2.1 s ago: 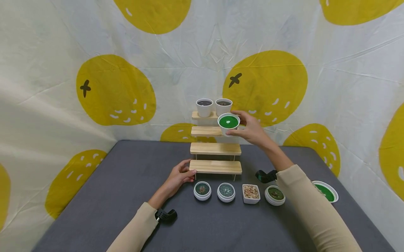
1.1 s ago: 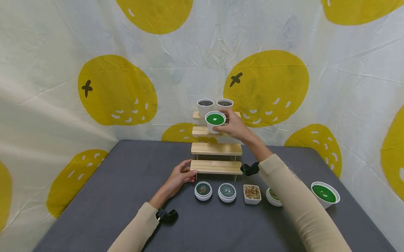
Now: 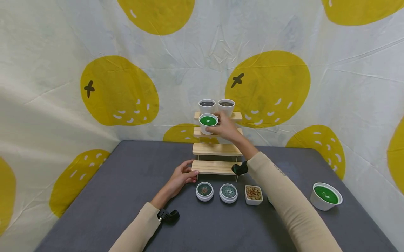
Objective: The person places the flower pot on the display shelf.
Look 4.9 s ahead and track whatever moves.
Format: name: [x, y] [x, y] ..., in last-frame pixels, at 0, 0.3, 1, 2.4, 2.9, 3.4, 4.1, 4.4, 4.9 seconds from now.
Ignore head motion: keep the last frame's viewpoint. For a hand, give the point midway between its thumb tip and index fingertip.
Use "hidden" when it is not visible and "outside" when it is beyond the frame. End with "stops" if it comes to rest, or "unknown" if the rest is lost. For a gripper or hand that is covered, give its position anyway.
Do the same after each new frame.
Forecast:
right hand: [213, 122] [212, 122] [212, 122] [231, 128] [250, 137] [261, 144] [276, 155] [284, 163] [297, 167]

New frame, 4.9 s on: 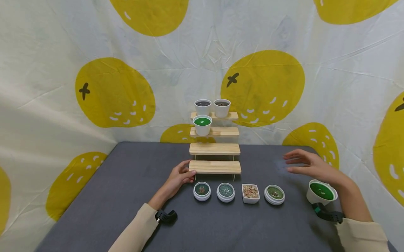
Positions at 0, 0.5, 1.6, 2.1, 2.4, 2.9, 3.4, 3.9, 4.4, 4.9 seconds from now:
white pot with bright green filling: [321, 193] [321, 193] [321, 193] [320, 192] [317, 189] [315, 188] [316, 184] [315, 180] [312, 175] [309, 170]
right hand: [292, 165] [307, 171] unknown

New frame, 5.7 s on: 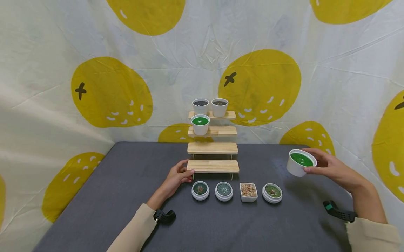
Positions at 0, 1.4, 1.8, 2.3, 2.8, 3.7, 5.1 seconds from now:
white pot with bright green filling: [301, 163] [291, 158] [286, 157] [280, 154] [275, 149] [262, 140] [250, 132]
right hand: [307, 161] [297, 156] [292, 155] [286, 153] [280, 146] [266, 138] [254, 129]

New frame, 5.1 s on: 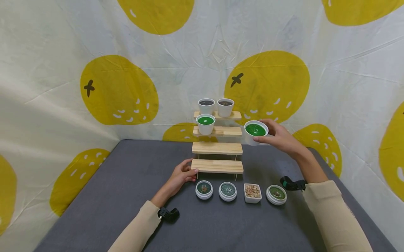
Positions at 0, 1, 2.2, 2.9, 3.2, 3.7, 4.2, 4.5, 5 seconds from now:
white pot with bright green filling: [256, 132] [247, 127] [235, 123] [230, 124] [229, 124] stops
right hand: [260, 130] [250, 125] [239, 120] [234, 121] [233, 121] stops

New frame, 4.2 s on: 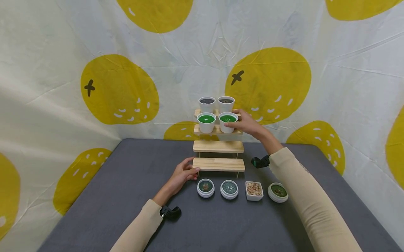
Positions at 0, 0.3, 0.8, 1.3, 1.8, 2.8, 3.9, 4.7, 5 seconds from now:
right hand: [232, 118] [232, 117] [232, 119] [239, 121] [249, 129] [265, 167] [271, 183] [277, 188] [277, 189]

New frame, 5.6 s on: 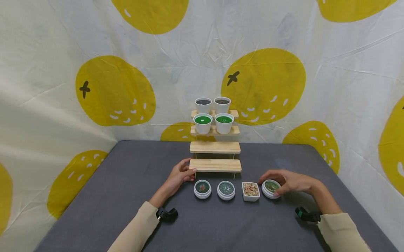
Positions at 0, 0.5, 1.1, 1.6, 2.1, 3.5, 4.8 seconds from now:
low round white pot with olive green filling: [271, 188] [269, 185] [269, 186] [269, 186] [269, 185] [267, 178] [264, 174]
right hand: [271, 188] [268, 185] [271, 186] [272, 186] [271, 186] [269, 178] [266, 174]

